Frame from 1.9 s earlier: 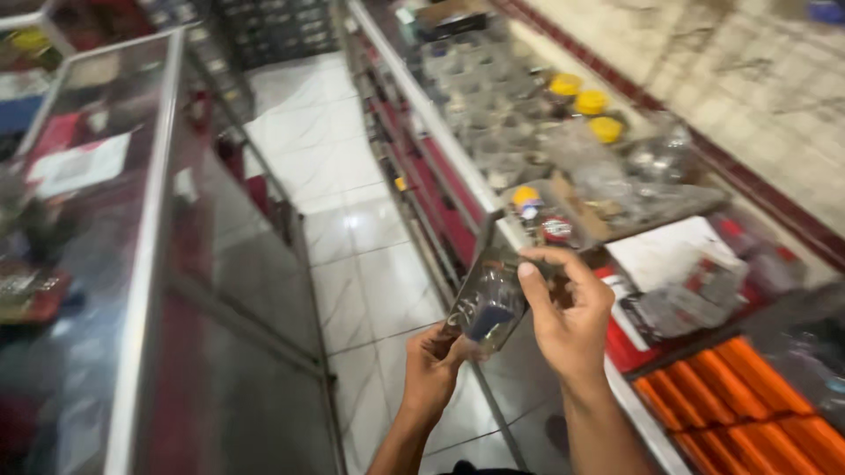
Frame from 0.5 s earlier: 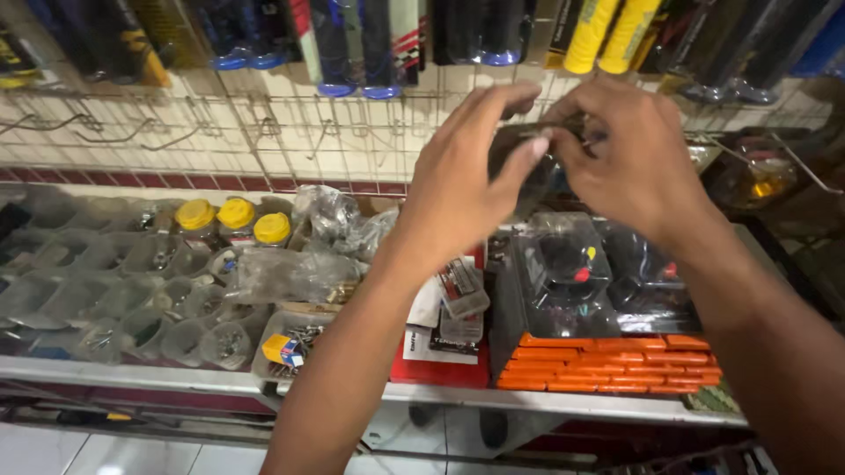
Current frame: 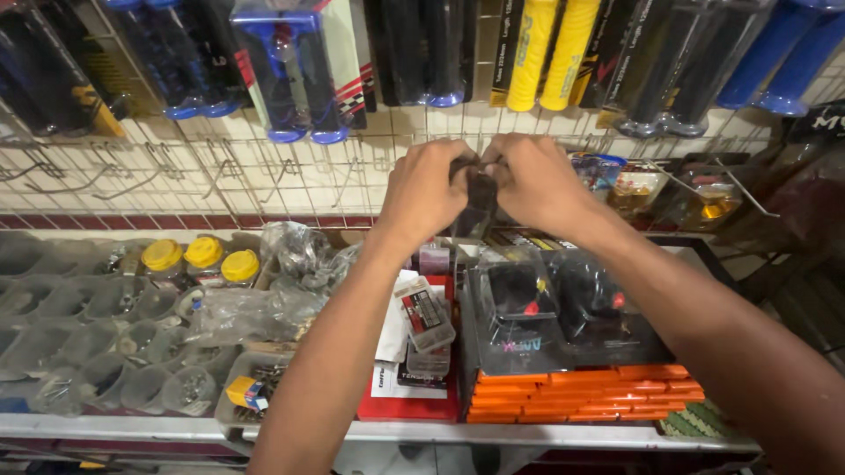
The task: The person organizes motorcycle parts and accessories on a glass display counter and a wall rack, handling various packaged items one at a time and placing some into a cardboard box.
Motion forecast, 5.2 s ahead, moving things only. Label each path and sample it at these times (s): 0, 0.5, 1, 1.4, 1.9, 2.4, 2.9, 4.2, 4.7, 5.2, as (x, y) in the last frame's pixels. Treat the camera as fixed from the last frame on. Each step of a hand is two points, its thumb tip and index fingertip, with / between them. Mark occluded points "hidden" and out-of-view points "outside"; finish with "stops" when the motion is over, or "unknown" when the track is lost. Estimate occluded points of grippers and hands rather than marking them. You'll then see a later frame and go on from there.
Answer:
dark blister pack with blue part: (475, 201) (470, 209) (467, 210) (471, 219) (466, 213) (464, 197) (466, 194) (403, 219) stops
left hand: (463, 171)/(473, 160) (460, 170)/(470, 162) (459, 170)/(469, 164) (458, 174)/(468, 168) (450, 177)/(459, 162) (449, 167)/(455, 157) (455, 153)/(457, 151) (419, 285)/(418, 241) outside/(278, 446) outside
right hand: (498, 170)/(491, 166) (510, 176)/(493, 161) (504, 174)/(492, 164) (501, 173)/(488, 167) (499, 186)/(492, 162) (484, 183)/(470, 170) (478, 191)/(478, 184) (450, 345)/(437, 294) outside/(303, 465) outside

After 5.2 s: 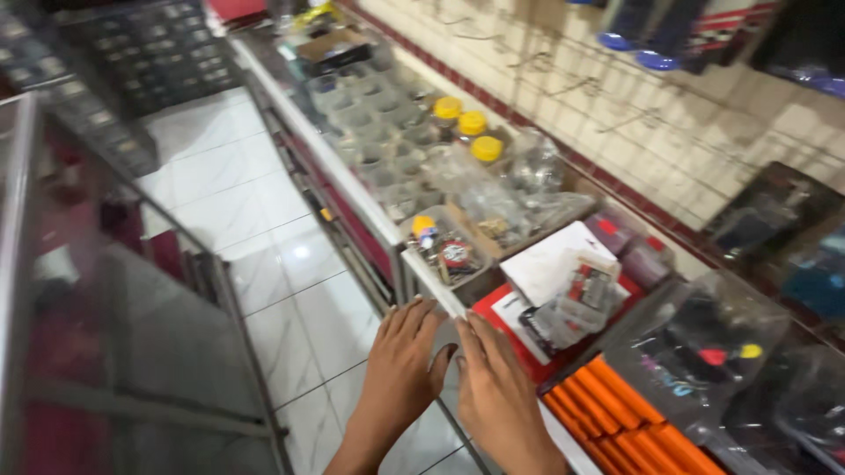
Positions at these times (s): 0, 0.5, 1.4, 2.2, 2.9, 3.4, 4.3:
left hand: (447, 350)/(441, 315) outside outside outside outside outside unknown
right hand: (464, 364)/(465, 320) outside outside outside outside outside unknown

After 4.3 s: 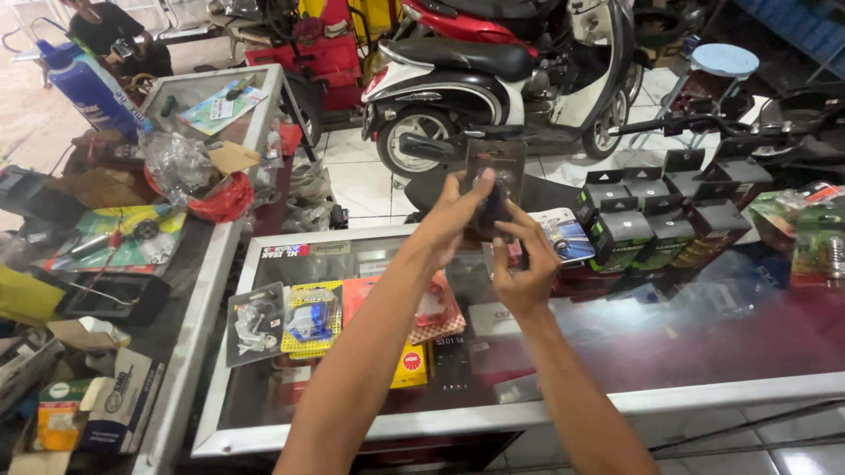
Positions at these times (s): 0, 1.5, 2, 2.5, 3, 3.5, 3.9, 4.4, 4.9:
black blister pack with blue part and red logo: (492, 185) (655, 438) outside outside hidden hidden hidden hidden hidden
left hand: (486, 172)/(478, 177) (661, 369)/(662, 391) outside outside outside unknown
right hand: (499, 237)/(501, 223) (632, 465)/(662, 447) outside outside unknown

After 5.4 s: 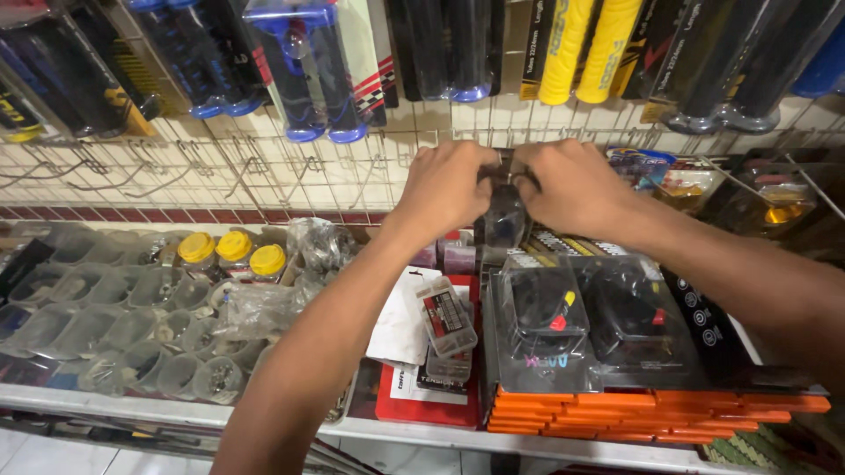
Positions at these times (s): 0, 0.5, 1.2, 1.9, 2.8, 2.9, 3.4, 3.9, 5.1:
black blister pack with blue part and red logo: (504, 208) (499, 196) (505, 180) (502, 186) (528, 183) (528, 183) hidden hidden hidden
left hand: (484, 184)/(493, 170) (482, 182)/(489, 162) (483, 166)/(488, 147) (481, 173)/(486, 152) (420, 271)/(409, 243) (398, 302)/(389, 273) outside outside unknown
right hand: (527, 185)/(523, 178) (526, 189)/(534, 184) (543, 220)/(502, 211) (546, 217)/(505, 206) (506, 308)/(474, 247) (486, 342)/(439, 278) outside outside unknown

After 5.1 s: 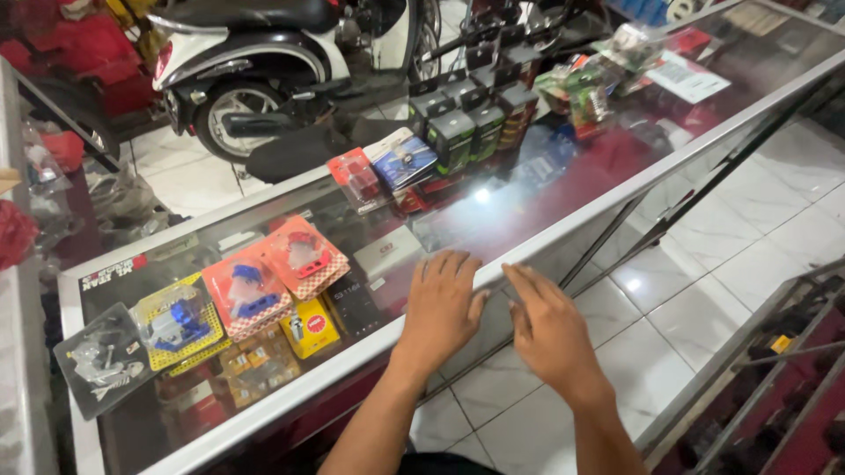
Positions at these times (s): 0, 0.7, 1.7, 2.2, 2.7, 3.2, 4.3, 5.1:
red and black blister pack: (358, 179) (358, 179) (382, 233) (390, 249) (420, 237) (446, 253) (783, 472) outside
left hand: (485, 294)/(477, 259) (393, 282)/(372, 247) (396, 259)/(363, 237) (405, 243)/(369, 237) (430, 255)/(409, 228) (439, 272)/(429, 248) (703, 465)/(724, 467) outside
right hand: (513, 302)/(508, 263) (372, 223)/(359, 200) (402, 238)/(391, 228) (417, 258)/(413, 230) (444, 244)/(451, 208) (447, 262)/(472, 210) outside outside

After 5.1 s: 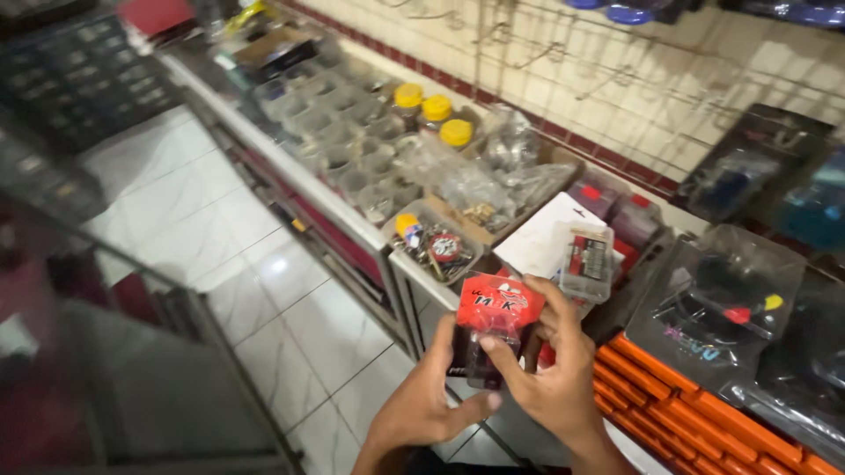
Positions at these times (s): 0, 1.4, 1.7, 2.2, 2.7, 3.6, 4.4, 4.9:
red and black blister pack: (492, 330) (572, 149) (588, 148) (640, 103) (650, 105) (663, 113) (611, 102) hidden
left hand: (491, 396)/(481, 322) (604, 152)/(610, 145) (622, 140)/(629, 136) (663, 99)/(661, 92) (669, 109)/(683, 93) (658, 126)/(686, 94) (476, 218)/(490, 175) (390, 348)/(376, 306)
right hand: (489, 341)/(531, 281) (620, 182)/(637, 166) (634, 166)/(647, 141) (626, 180)/(630, 152) (628, 179)/(628, 149) (618, 177)/(630, 136) (480, 233)/(490, 196) (404, 343)/(400, 308)

